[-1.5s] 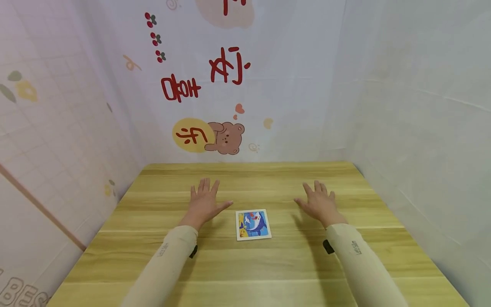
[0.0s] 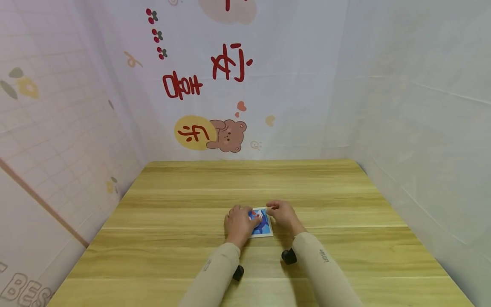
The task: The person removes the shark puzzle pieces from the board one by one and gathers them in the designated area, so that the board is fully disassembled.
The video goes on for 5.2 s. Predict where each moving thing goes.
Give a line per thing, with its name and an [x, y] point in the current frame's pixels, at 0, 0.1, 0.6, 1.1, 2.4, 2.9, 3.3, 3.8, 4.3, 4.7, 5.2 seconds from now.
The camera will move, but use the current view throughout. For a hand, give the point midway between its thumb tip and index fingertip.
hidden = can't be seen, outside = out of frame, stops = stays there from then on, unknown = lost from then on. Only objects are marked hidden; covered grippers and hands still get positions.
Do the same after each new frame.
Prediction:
blue and white shark snout puzzle piece: [262, 213] [262, 213] [262, 213] [262, 212] [261, 211] [261, 210] [270, 206] [282, 206] stops
left hand: [257, 217] [257, 218] [257, 219] [257, 219] [257, 219] [257, 219] [257, 220] [255, 217] [255, 219] [252, 219] [247, 219]
right hand: [267, 210] [267, 211] [265, 215] [264, 215] [264, 213] [263, 212] [275, 207] [286, 208] [286, 208] [284, 208] [259, 213]

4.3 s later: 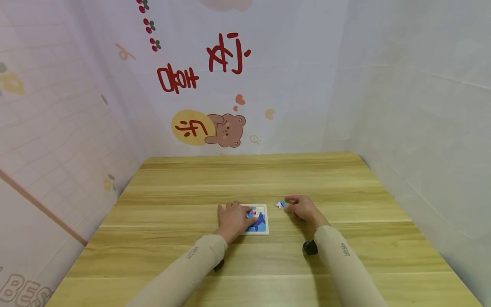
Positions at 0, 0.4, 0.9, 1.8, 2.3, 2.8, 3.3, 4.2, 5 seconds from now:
blue and red puzzle piece: [252, 211] [252, 211] [252, 211] [252, 210] [251, 209] [251, 209] [259, 203] [295, 204] [294, 207]
right hand: [286, 205] [283, 205] [259, 211] [254, 213] [251, 209] [251, 209] [263, 203] [300, 204] [299, 205]

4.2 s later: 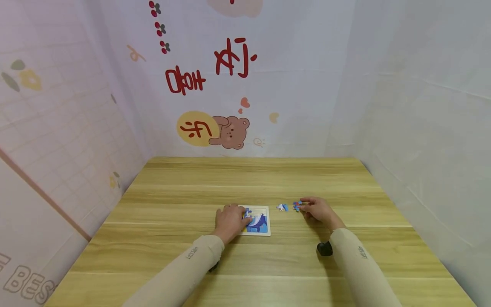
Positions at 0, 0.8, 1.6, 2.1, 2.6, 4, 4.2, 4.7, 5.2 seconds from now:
right hand: [302, 206] [301, 207] [276, 203] [252, 213] stops

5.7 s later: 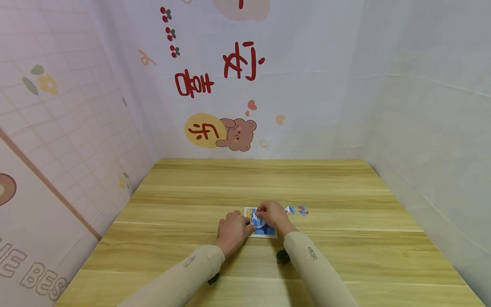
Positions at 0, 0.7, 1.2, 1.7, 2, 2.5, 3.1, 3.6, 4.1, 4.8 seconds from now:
yellow and blue corner puzzle piece: [251, 212] [251, 211] [253, 206] [271, 203] [296, 200] [318, 211] stops
left hand: [253, 229] [255, 229] [255, 229] [254, 229] [254, 229] [254, 230] [254, 230] [253, 229] [263, 228] [263, 230]
right hand: [258, 216] [258, 216] [258, 211] [275, 202] [300, 199] [324, 212] [324, 212] [318, 206] [275, 217] [270, 221]

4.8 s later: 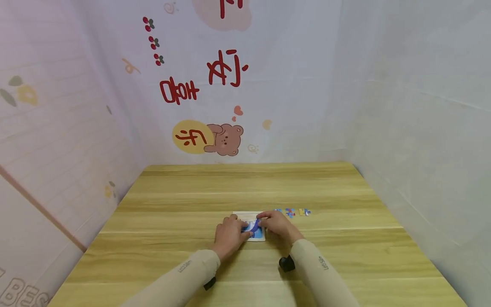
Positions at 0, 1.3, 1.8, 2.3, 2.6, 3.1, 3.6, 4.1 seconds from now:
dark blue shark back puzzle piece: [258, 224] [262, 224] [278, 226] [278, 228] [276, 229] stops
left hand: [250, 233] [250, 234] [250, 235] [249, 235] [248, 235] [247, 234] [239, 230] [237, 233]
right hand: [257, 224] [264, 223] [281, 228] [282, 228] [280, 229] [278, 230] [271, 224] [252, 229]

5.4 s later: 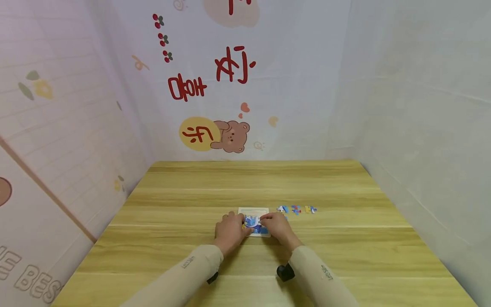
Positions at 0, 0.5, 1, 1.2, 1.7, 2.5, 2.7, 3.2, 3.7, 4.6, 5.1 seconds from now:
light blue and white shark belly puzzle piece: [254, 221] [253, 222] [255, 212] [269, 208] [299, 221] stops
yellow and blue shark tail puzzle piece: [246, 221] [246, 221] [246, 221] [246, 221] [246, 221] [246, 221] [246, 221] [246, 221] [244, 219] [246, 215] [265, 211]
right hand: [261, 223] [257, 224] [261, 214] [274, 209] [305, 220] [280, 213] [265, 214] [246, 219] [246, 220] [250, 216] [268, 210]

